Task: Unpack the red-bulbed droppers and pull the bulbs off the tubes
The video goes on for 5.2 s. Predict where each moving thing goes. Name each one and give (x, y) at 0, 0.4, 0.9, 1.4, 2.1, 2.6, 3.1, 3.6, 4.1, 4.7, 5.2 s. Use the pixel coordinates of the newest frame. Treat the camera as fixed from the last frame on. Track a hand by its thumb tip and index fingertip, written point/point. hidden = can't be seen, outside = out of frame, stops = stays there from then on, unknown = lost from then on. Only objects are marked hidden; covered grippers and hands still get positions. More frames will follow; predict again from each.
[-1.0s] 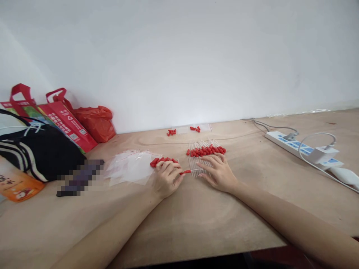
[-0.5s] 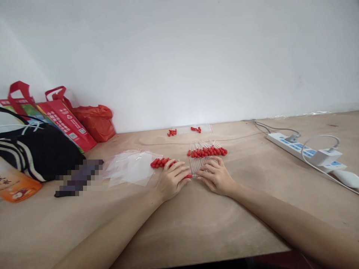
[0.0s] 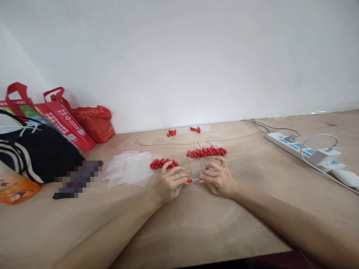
red dropper bulb: (189, 181) (189, 181) (157, 155) (146, 161) hidden hidden hidden hidden hidden hidden hidden
clear dropper tube: (196, 180) (197, 181) (211, 158) (210, 170) hidden hidden hidden hidden hidden hidden hidden
red dropper bulb: hidden hidden hidden hidden hidden hidden (182, 147) (187, 169) (189, 173) (172, 171) (141, 157)
clear dropper tube: hidden hidden hidden hidden hidden hidden (189, 138) (201, 168) (199, 173) (210, 165) (196, 163)
left hand: (187, 180)/(189, 183) (185, 180)/(188, 184) (156, 160)/(159, 153) (150, 160)/(150, 160) (153, 157)/(153, 156) (190, 151)/(186, 154) (180, 151)/(179, 152) (183, 172)/(184, 173) (191, 176)/(191, 170) (170, 170)/(175, 169) (146, 159)/(143, 155)
right hand: (201, 180)/(200, 179) (204, 180)/(203, 180) (216, 162)/(211, 158) (210, 167)/(208, 164) (216, 162)/(216, 161) (215, 163)/(215, 162) (216, 160)/(214, 159) (221, 156)/(213, 156) (203, 173)/(199, 172) (215, 167)/(212, 167) (198, 163)/(195, 163)

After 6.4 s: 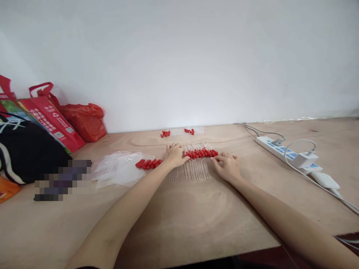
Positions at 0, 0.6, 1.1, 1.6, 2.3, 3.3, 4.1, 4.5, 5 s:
red dropper bulb: (184, 154) (172, 161) (182, 174) (183, 180) (152, 153) hidden hidden hidden hidden
clear dropper tube: hidden (179, 153) (191, 174) (189, 179) (199, 165) hidden hidden hidden hidden
red dropper bulb: hidden (173, 156) (158, 149) (158, 149) (158, 149) (159, 145) (174, 177) (177, 179) (176, 181)
clear dropper tube: hidden (178, 149) (167, 144) (167, 144) (167, 144) (169, 143) (184, 176) (184, 179) (184, 181)
left hand: (189, 157)/(185, 157) (169, 165)/(171, 164) (177, 181)/(180, 175) (182, 180)/(184, 180) (149, 157)/(153, 153) (158, 147)/(158, 145) (177, 177)/(177, 179) (180, 180)/(181, 178) (176, 183)/(178, 187)
right hand: (213, 158)/(214, 162) (208, 162)/(207, 161) (194, 173)/(190, 172) (194, 179)/(191, 178) (199, 165)/(196, 164) (200, 162)/(201, 162) (188, 180)/(186, 170) (191, 179)/(187, 176) (192, 183)/(189, 183)

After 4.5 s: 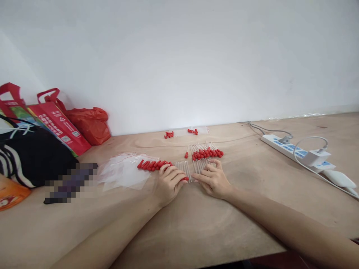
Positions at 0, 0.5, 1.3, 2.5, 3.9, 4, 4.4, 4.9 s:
red dropper bulb: (186, 179) (185, 181) (140, 157) hidden hidden hidden hidden hidden
clear dropper tube: (191, 179) (192, 182) (192, 163) hidden hidden hidden hidden hidden
red dropper bulb: (186, 155) (186, 155) (186, 155) (179, 153) (187, 184) (186, 184) (159, 164) (141, 163)
clear dropper tube: (188, 148) (188, 148) (188, 148) (185, 144) (194, 183) (193, 183) (203, 166) (195, 168)
left hand: (186, 181)/(187, 178) (182, 183)/(184, 188) (144, 160)/(141, 157) (178, 157)/(176, 158) (187, 185)/(187, 187) (183, 183)/(183, 186) (159, 166)/(163, 159) (148, 162)/(144, 158)
right hand: (197, 179)/(192, 177) (199, 183)/(196, 183) (195, 165)/(193, 166) (212, 160)/(211, 156) (200, 183)/(198, 183) (203, 181)/(201, 181) (206, 168)/(202, 166) (195, 164)/(194, 165)

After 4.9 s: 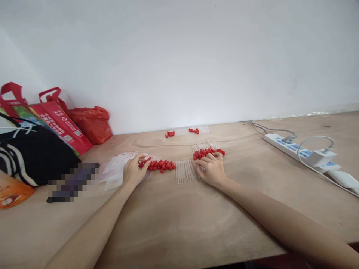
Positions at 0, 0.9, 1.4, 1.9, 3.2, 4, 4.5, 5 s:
red dropper bulb: hidden (195, 156) (195, 154) (191, 178) (191, 180) (157, 154) (141, 158) hidden
clear dropper tube: hidden hidden (197, 147) (200, 174) (197, 180) (201, 157) (197, 171) hidden
left hand: (149, 161)/(146, 157) (198, 160)/(193, 159) (196, 155)/(195, 155) (184, 180)/(188, 180) (188, 180)/(192, 182) (155, 158)/(158, 150) (146, 159)/(145, 156) (168, 155)/(167, 153)
right hand: (197, 164)/(196, 165) (218, 160)/(220, 165) (218, 159)/(218, 163) (203, 175)/(197, 168) (202, 179)/(200, 179) (209, 164)/(203, 160) (196, 170)/(197, 169) (206, 164)/(206, 167)

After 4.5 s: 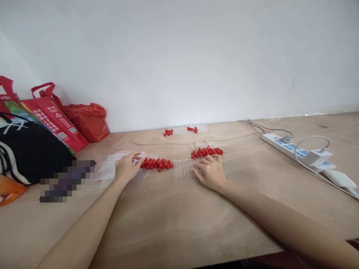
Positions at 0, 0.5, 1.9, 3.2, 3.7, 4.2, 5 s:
red dropper bulb: hidden hidden (182, 178) (184, 181) (161, 161) (137, 159) hidden
clear dropper tube: hidden hidden (194, 174) (191, 181) (205, 162) (198, 167) hidden
left hand: (143, 158)/(141, 154) (165, 154)/(164, 152) (174, 178)/(178, 180) (184, 181)/(184, 185) (157, 165)/(161, 158) (144, 159)/(140, 155) (192, 154)/(186, 158)
right hand: (193, 169)/(195, 168) (203, 163)/(203, 166) (199, 175)/(194, 164) (198, 181)/(196, 180) (207, 164)/(202, 161) (196, 167)/(196, 166) (211, 158)/(211, 159)

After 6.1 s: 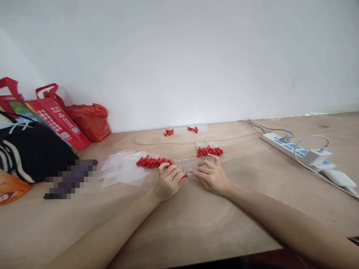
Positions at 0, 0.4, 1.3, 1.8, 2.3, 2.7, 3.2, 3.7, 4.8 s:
red dropper bulb: (185, 176) (185, 177) (130, 154) (133, 160) hidden hidden hidden hidden hidden
clear dropper tube: (191, 175) (190, 177) (206, 162) (210, 169) hidden hidden hidden hidden hidden
red dropper bulb: hidden hidden hidden hidden hidden (205, 151) (186, 167) (182, 173) (131, 157)
clear dropper tube: hidden hidden hidden hidden hidden hidden (178, 156) (190, 172) (216, 166)
left hand: (185, 176)/(184, 175) (185, 178)/(186, 179) (137, 156)/(135, 150) (135, 157)/(135, 157) (138, 154)/(137, 152) (167, 164)/(167, 161) (183, 166)/(188, 167) (185, 176)/(186, 173) (136, 157)/(133, 152)
right hand: (195, 175)/(189, 172) (197, 176)/(193, 176) (208, 162)/(204, 161) (198, 170)/(202, 167) (213, 152)/(212, 150) (207, 150)/(205, 151) (192, 171)/(186, 171) (194, 172)/(190, 170) (222, 165)/(218, 162)

